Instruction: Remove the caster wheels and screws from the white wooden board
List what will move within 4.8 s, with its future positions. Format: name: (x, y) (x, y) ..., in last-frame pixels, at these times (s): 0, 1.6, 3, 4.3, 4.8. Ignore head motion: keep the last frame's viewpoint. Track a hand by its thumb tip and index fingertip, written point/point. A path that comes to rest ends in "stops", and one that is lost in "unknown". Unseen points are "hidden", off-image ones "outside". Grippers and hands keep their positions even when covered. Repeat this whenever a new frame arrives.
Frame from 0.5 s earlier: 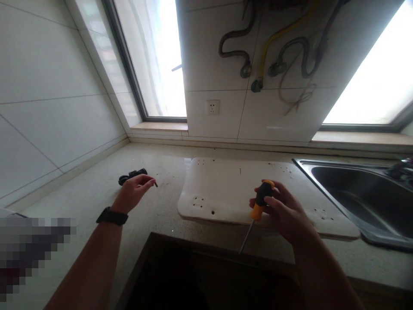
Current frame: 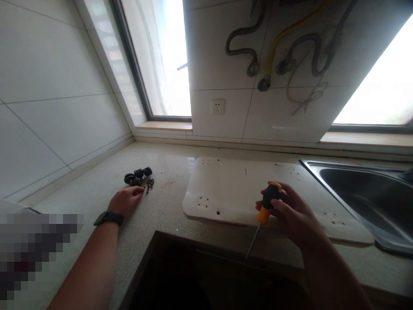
orange and black screwdriver: (264, 215) (387, 233) (362, 213) (336, 203) (341, 205)
white wooden board: (255, 191) hidden (265, 193) stops
right hand: (272, 197)/(271, 186) outside (375, 204)/outside (339, 196)/(329, 160) (342, 195)/(331, 161)

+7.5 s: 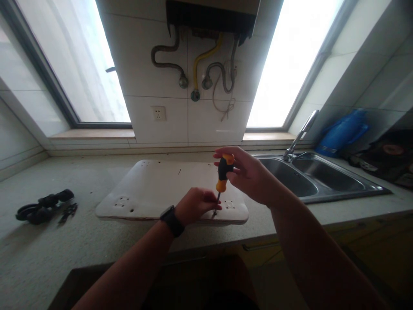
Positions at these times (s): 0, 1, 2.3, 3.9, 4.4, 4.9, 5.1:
orange and black screwdriver: (221, 183) (225, 181) (240, 179) (255, 214) (253, 217) stops
small dark screw: (215, 213) (215, 213) (216, 212) (56, 219) (58, 217) hidden hidden
left hand: (223, 208)/(221, 208) (225, 206)/(224, 206) (217, 218)/(219, 212) (50, 227)/(48, 225) (53, 225)/(52, 222) (83, 227)/(88, 217) (101, 229)/(106, 219)
right hand: (227, 175)/(216, 154) (224, 168)/(227, 152) (247, 167)/(251, 148) (251, 198)/(251, 197) unknown

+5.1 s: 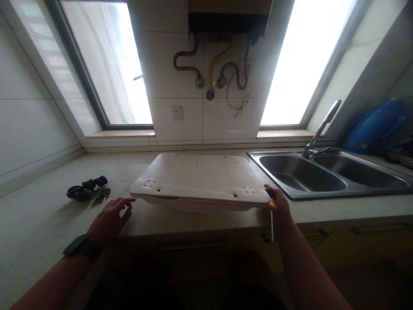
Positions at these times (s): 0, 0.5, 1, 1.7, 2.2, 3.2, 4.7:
orange and black screwdriver: (272, 208) (269, 213) (267, 215) (264, 218) (268, 220) hidden (290, 207)
white wooden board: (199, 177) (200, 176) (200, 176) (201, 176) (202, 175) (201, 176) (205, 169)
white scalloped wooden rail: (197, 207) (199, 206) (199, 206) (200, 206) (201, 205) (201, 207) (205, 188)
left hand: (133, 207)/(135, 200) (143, 204)/(143, 194) (142, 196)/(146, 190) (144, 200)/(135, 178) (141, 193)/(146, 178) (157, 210)/(167, 201) (149, 186)/(156, 159)

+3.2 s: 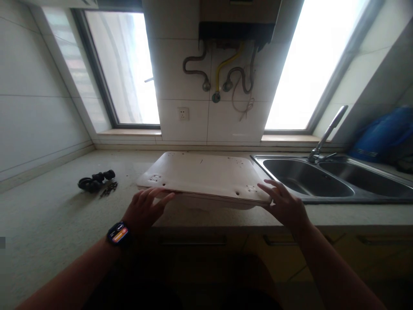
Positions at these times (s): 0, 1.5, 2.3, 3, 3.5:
orange and black screwdriver: hidden (291, 205) (282, 186) (278, 181) (277, 181)
white wooden board: (204, 176) (209, 167) (208, 164) (207, 165) (203, 177)
white scalloped wooden rail: (203, 203) (209, 183) (210, 156) (207, 141) (203, 138)
white scalloped wooden rail: hidden hidden (205, 188) (204, 191) (201, 215)
left hand: (161, 204)/(170, 196) (155, 179)/(164, 153) (159, 156)/(168, 133) (151, 150)/(152, 149) (149, 156)/(148, 166)
right hand: (263, 198)/(258, 185) (273, 176)/(269, 170) (267, 156)/(271, 163) (264, 146)/(266, 157) (255, 149)/(259, 163)

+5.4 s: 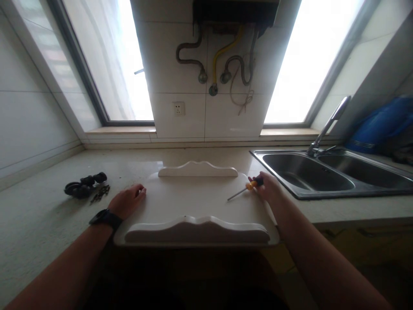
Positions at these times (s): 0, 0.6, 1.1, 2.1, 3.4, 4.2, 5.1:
orange and black screwdriver: (250, 186) (233, 181) (222, 205) stops
white scalloped wooden rail: (196, 231) (201, 231) (200, 233) (198, 231) (198, 233) (196, 217) (193, 219)
left hand: (146, 190)/(144, 194) (187, 241)/(183, 227) (142, 241)/(145, 232) (140, 239)/(142, 232) (140, 238)/(142, 233) (144, 218)/(145, 211) (139, 217)/(143, 219)
right hand: (257, 167)/(255, 167) (243, 183)/(247, 181) (256, 194)/(254, 191) (248, 235)/(249, 229) (248, 239)/(250, 230) (244, 225)/(245, 214) (237, 212)/(235, 206)

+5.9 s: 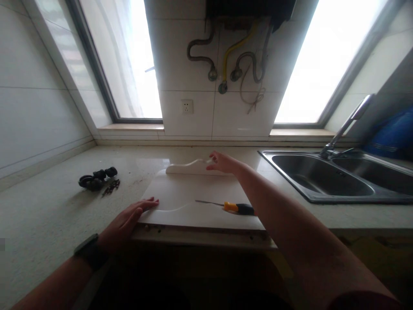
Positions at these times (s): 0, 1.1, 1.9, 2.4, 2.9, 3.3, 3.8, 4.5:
white wooden board: (204, 198) (204, 198) (204, 198) (204, 198) (204, 198) (204, 198) (204, 198) (191, 199)
white scalloped wooden rail: (203, 168) (203, 169) (203, 162) (204, 205) (210, 211) (212, 206) (204, 201) (204, 201)
white scalloped wooden rail: (201, 216) (201, 216) (201, 216) (201, 216) (210, 226) (210, 218) (204, 213) (204, 213)
left hand: (142, 209)/(156, 205) (173, 171)/(171, 169) (167, 169)/(167, 168) (154, 217)/(153, 205) (167, 225)/(173, 211) (169, 203)/(179, 190) (184, 254)/(197, 229) (144, 200)/(156, 201)
right hand: (207, 164)/(208, 160) (233, 173)/(234, 171) (236, 165)/(237, 163) (247, 206)/(253, 210) (251, 203)/(245, 203) (247, 203)/(244, 202) (253, 186)/(250, 175) (232, 208)/(233, 192)

